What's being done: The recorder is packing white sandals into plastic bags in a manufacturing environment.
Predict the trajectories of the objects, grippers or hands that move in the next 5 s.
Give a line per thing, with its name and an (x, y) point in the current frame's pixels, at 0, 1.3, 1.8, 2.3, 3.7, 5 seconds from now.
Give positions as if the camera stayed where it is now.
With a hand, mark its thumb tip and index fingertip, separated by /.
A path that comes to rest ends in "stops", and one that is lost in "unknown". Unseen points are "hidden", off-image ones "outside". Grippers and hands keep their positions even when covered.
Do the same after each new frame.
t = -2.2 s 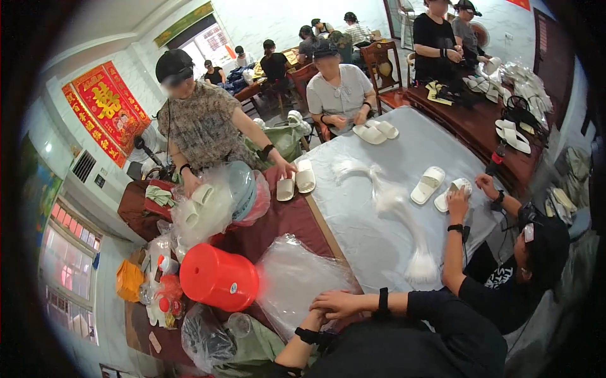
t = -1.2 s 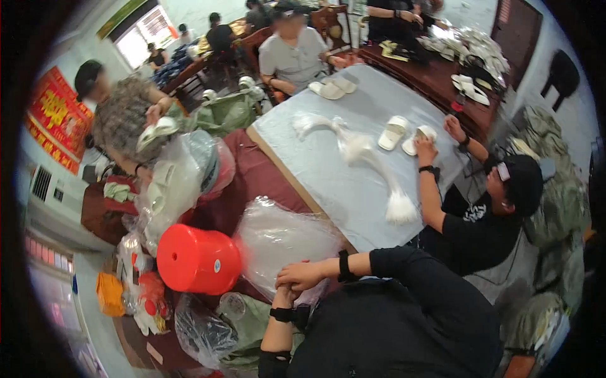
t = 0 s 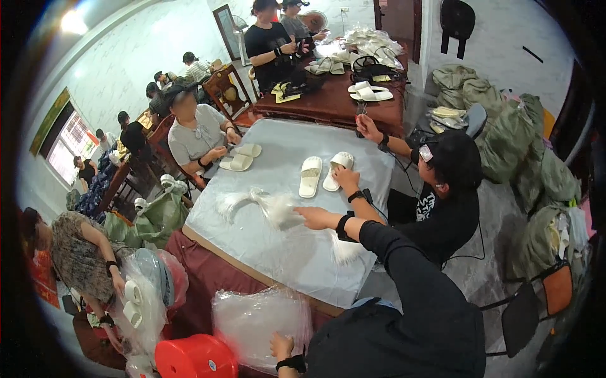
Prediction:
pair of white sandals: (324, 175) (324, 175) (324, 175) (324, 175) (324, 175) (300, 186)
left hand: (292, 337)/(273, 331) (308, 340)/(279, 332) unknown
right hand: (307, 223)/(296, 213) (325, 282)/(320, 279) (323, 282)/(318, 280) (303, 260)/(295, 256) (341, 235)/(338, 229) (304, 205)/(306, 194)

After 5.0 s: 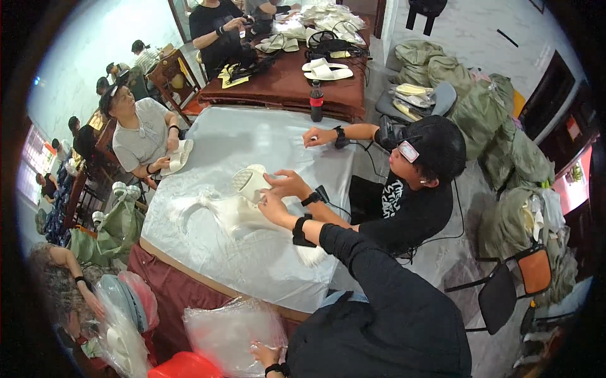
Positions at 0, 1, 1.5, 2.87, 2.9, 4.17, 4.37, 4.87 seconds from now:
pair of white sandals: (252, 184) (205, 184) (219, 286) (250, 278) stops
left hand: (283, 348)/(251, 344) (281, 336)/(253, 332) (278, 327)/(250, 324) (282, 344)/(251, 340) (282, 344)/(250, 341) (276, 351)/(246, 342) stops
right hand: (258, 206)/(258, 192) (229, 187)/(217, 189) (221, 261)/(209, 267) (282, 222)/(278, 220) (284, 220)/(280, 217) (330, 130)/(349, 109) (328, 120)/(349, 102) (334, 128)/(351, 106)

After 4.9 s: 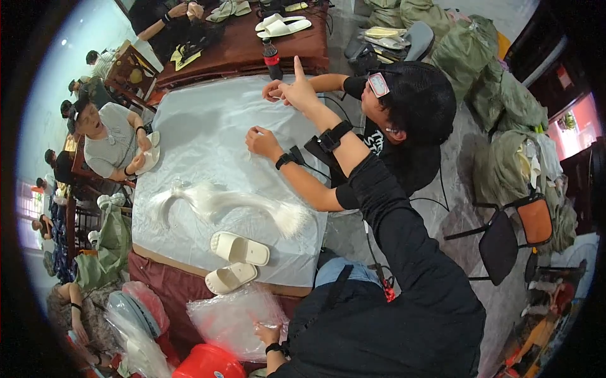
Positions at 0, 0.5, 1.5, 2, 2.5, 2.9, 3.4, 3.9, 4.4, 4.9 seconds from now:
pair of white sandals: (236, 262) (236, 262) (236, 262) (236, 262) (236, 262) (236, 262) (236, 262) (231, 265) (221, 266) (207, 273)
left hand: (283, 325)/(252, 324) (282, 324)/(252, 323) (284, 322)/(253, 322) (284, 321)/(253, 322) (284, 321)/(253, 322) (284, 320)/(253, 321) (286, 322)/(256, 322) (282, 322)/(255, 322) (289, 328)/(275, 325) (289, 330)/(274, 327)
right hand: (282, 88)/(300, 60) (281, 76)/(299, 48) (260, 157)/(259, 151) (256, 204)/(253, 190) (257, 228)/(252, 216) (264, 224)/(264, 202) (297, 184)/(300, 162) (257, 263)/(247, 259) (235, 276)/(233, 273) (219, 275)/(213, 267)

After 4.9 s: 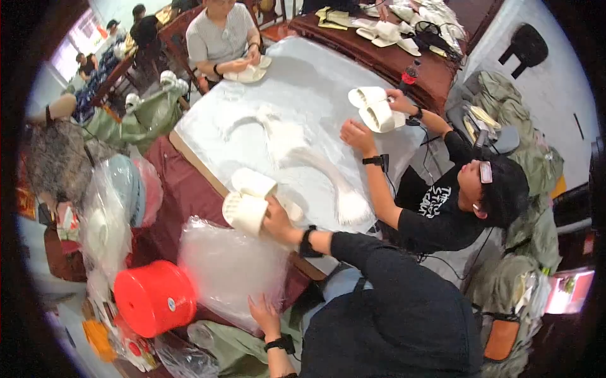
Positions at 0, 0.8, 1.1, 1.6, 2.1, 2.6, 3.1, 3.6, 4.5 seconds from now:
pair of white sandals: (253, 201) (285, 323) (277, 313) (262, 281) (239, 277) (236, 265) (231, 268) (222, 279) (222, 279)
left hand: (272, 301)/(261, 290) (249, 289)/(246, 272) (253, 288)/(246, 275) (256, 282)/(247, 269) (272, 280)/(266, 266) (265, 287)/(245, 279) (258, 294)/(235, 289) (252, 291)/(250, 285) (262, 293)/(251, 281)
right hand: (261, 211)/(258, 200) (301, 298)/(290, 291) (293, 292)/(285, 286) (274, 274)/(269, 266) (264, 274)/(259, 267) (258, 266)/(254, 254) (245, 266)/(247, 257) (264, 286)/(252, 278) (258, 279)/(245, 277)

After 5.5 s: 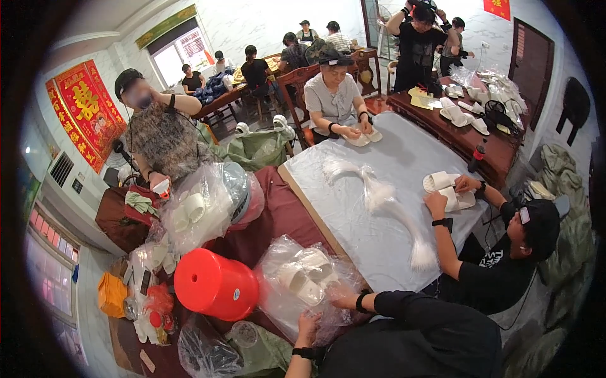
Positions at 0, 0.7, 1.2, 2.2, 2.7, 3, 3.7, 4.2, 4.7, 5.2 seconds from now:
left hand: (319, 314)/(309, 307) (292, 308)/(276, 300) (260, 301)/(265, 294) (299, 324)/(301, 318) (313, 332)/(311, 320) (315, 328)/(314, 323) (306, 319)/(309, 320) (298, 313)/(300, 317) (301, 317)/(301, 321) (303, 316)/(301, 322)
right hand: (334, 296)/(329, 291) (343, 312)/(333, 297) (345, 264)/(343, 261) (357, 278)/(355, 279) (357, 279)/(357, 281) (360, 280)/(359, 282) (360, 272)/(359, 277) (350, 270)/(355, 273) (346, 280)/(355, 276) (342, 287)/(355, 270)

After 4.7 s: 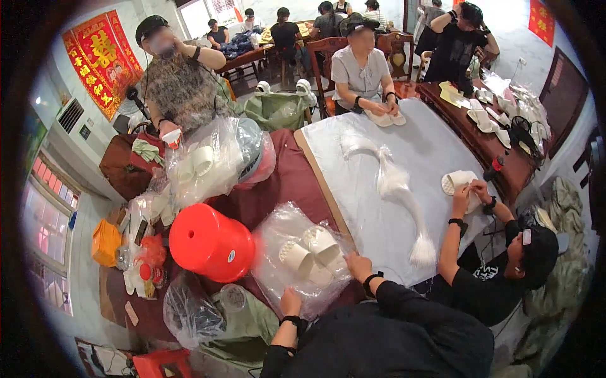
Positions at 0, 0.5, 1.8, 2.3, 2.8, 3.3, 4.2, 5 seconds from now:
pair of white sandals: (312, 254) (312, 253) (315, 264) (308, 263) (299, 257) (293, 254) stops
clear plastic bag: (305, 260) (305, 259) (309, 262) (304, 262) (299, 262) stops
left hand: (292, 289)/(291, 292) (293, 288)/(290, 294) (304, 279)/(306, 280) (304, 284)/(305, 281) (299, 278)/(302, 274) stops
right hand: (344, 259)/(353, 257) (338, 266)/(354, 250) (330, 267)/(337, 266) (328, 272)/(327, 270) (322, 269)/(318, 266) (321, 268)/(315, 263) stops

